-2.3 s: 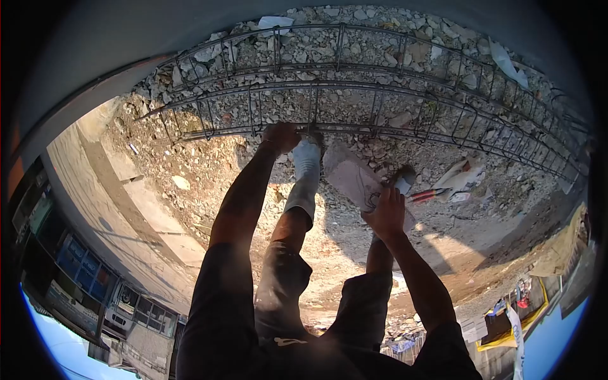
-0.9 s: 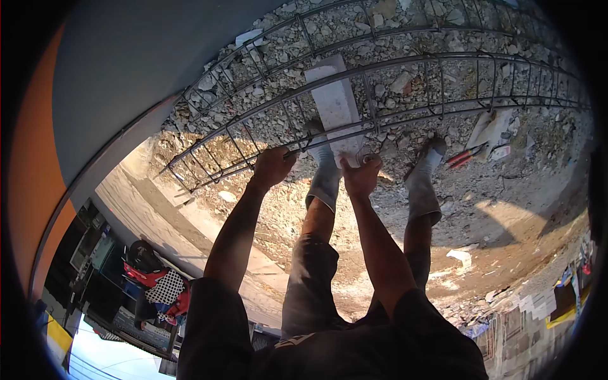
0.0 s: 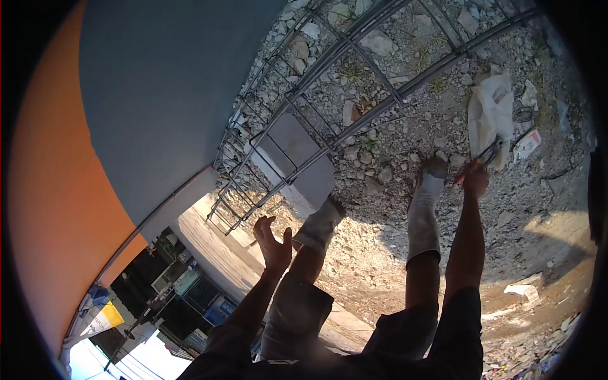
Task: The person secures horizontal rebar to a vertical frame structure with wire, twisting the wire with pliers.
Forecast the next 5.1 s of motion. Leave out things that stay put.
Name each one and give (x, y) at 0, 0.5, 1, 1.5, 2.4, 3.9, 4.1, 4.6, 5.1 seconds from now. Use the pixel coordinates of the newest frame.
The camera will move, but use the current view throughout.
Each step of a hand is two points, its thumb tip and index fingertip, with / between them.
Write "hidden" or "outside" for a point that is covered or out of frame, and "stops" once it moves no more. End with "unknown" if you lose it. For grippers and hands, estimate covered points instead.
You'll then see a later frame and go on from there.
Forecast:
red-handled pliers: (479, 161) (488, 185) (419, 155) (397, 152) stops
coil of tie wire: hidden (480, 207) (429, 174) (358, 221) (300, 226) (249, 237) (262, 227) (303, 198) (277, 167)
left hand: (288, 230)/(274, 217) (286, 172)/(278, 155) (283, 168)/(267, 151) (266, 144)/(263, 138) (273, 145)/(271, 140) (251, 201)/(257, 211) (255, 188)/(261, 197) (270, 149)/(265, 137) (261, 142)/(269, 135)
right hand: (465, 164)/(481, 173) (469, 198)/(477, 203) (406, 178)/(423, 181) (357, 213)/(368, 204) (309, 209)/(307, 206) (246, 218)/(256, 208) (264, 212)/(269, 204) (296, 161)/(302, 158) (273, 142)/(275, 148)

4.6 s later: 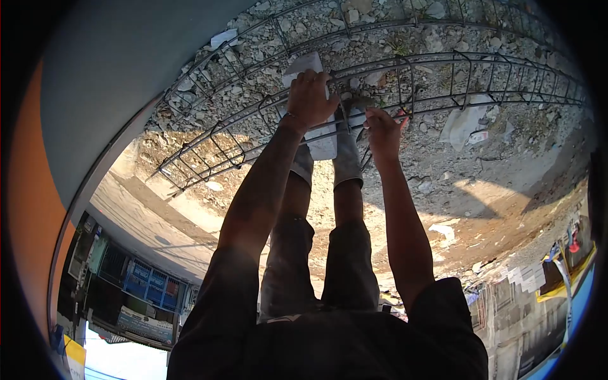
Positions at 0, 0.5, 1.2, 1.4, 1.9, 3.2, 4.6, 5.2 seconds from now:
coil of tie wire: (366, 147) (342, 112) (336, 95) (335, 95) (330, 91) (333, 93) (334, 93) (332, 88)
left hand: (334, 90)/(326, 75) (332, 81)/(331, 75) (331, 84)/(333, 75) (327, 93)/(333, 84) (325, 95)/(322, 90) (327, 79)/(328, 82) (332, 81)/(331, 77) (348, 99)/(334, 88)
right hand: (368, 112)/(365, 110) (340, 85)/(336, 91) (337, 95)/(341, 87) (335, 96)/(338, 89) (329, 75)/(337, 84) (331, 91)/(350, 82) (335, 99)/(346, 98) (332, 50)/(333, 58)

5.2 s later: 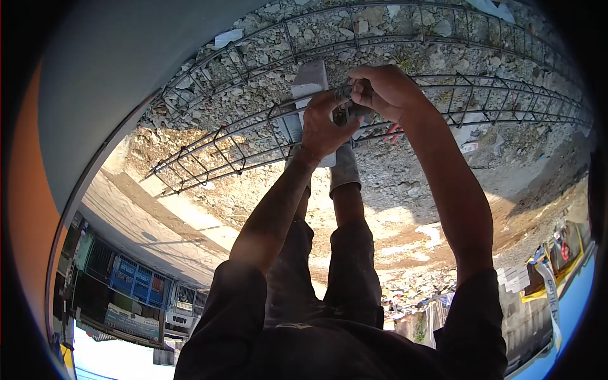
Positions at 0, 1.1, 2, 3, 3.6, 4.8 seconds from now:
red-handled pliers: (394, 132) (400, 120) (343, 165) (358, 143) (357, 139) (382, 109)
coil of tie wire: (346, 106) (309, 92) (302, 97) (313, 96) (318, 98) (340, 144)
left hand: (358, 117)/(346, 106) (318, 79)/(323, 101) (316, 99)/(303, 119) (322, 104)/(313, 117) (321, 109)/(321, 114) (353, 147)/(343, 156)
right hand: (351, 70)/(351, 78) (394, 123)/(401, 127) (346, 187)/(342, 186) (348, 152)/(344, 163) (346, 141)/(348, 152) (389, 131)/(405, 124)

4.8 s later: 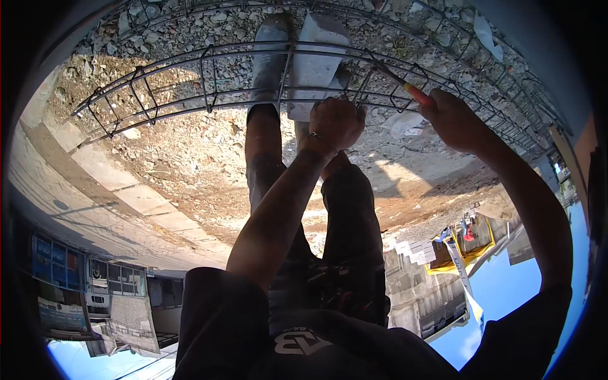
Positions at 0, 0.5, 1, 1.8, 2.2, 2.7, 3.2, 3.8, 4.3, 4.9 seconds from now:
red-handled pliers: (407, 86) (435, 111) (441, 89) (440, 76) (434, 40) (420, 21) (440, 71) (434, 87) (440, 93) (444, 125)
left hand: (367, 110)/(346, 115) (431, 105)/(429, 95) (444, 96)/(441, 83) (440, 83)/(436, 75) (436, 51)/(418, 41) (422, 31)/(409, 28) (445, 71)/(433, 65) (441, 94)/(434, 81) (441, 99)/(436, 90) (426, 102)/(427, 82)
right hand: (422, 109)/(432, 108) (436, 110)/(446, 95) (453, 94)/(454, 90) (455, 90)/(448, 82) (448, 30)/(434, 17) (429, 12)/(419, 10) (459, 93)/(459, 98) (439, 111)/(438, 113) (443, 105)/(453, 92) (439, 152)/(443, 150)

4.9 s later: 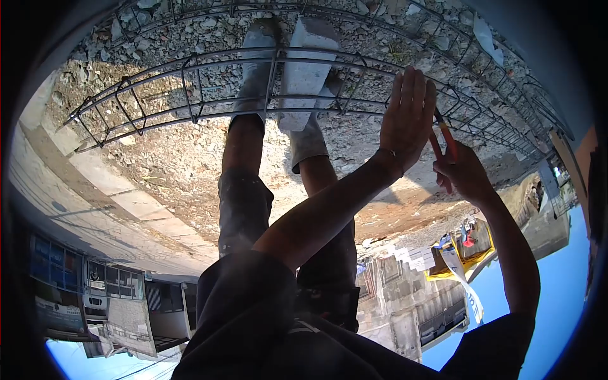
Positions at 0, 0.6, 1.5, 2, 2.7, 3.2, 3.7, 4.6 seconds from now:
red-handled pliers: (441, 136) (345, 176) (353, 132) (344, 158) stops
coil of tie wire: hidden (327, 137) (371, 130) (381, 168) (391, 157) (364, 181) (375, 178) (341, 185)
left hand: (422, 110)/(423, 89) (331, 141)/(324, 140) (368, 135)/(367, 129) (398, 172)/(390, 166) (396, 155)/(403, 157) (375, 182)/(366, 183) (380, 179)/(377, 163) (354, 181)/(335, 177)
right hand: (435, 164)/(440, 162) (354, 194)/(352, 192) (361, 149)/(373, 145) (409, 189)/(407, 178) (419, 193)/(423, 181) (431, 220)/(429, 207) (423, 213)/(423, 200) (425, 187)/(425, 181)

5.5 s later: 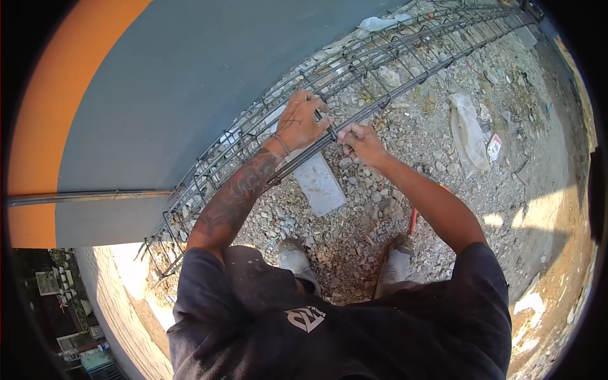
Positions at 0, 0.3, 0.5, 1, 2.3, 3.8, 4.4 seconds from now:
coil of tie wire: (319, 116) (320, 118) (321, 120) (328, 141) (336, 138) (347, 136) (351, 151)
left hand: (324, 113)/(322, 104) (334, 118)/(326, 116) (334, 119)/(328, 117) (334, 156)/(336, 142) (320, 134)/(325, 142) (325, 127)/(328, 129) (331, 148)/(332, 135)
right hand: (338, 136)/(338, 138) (339, 138)/(338, 142) (339, 139)/(338, 140) (330, 124)/(336, 141) (328, 134)/(337, 136) (334, 128)/(343, 138) (353, 137)/(349, 144)

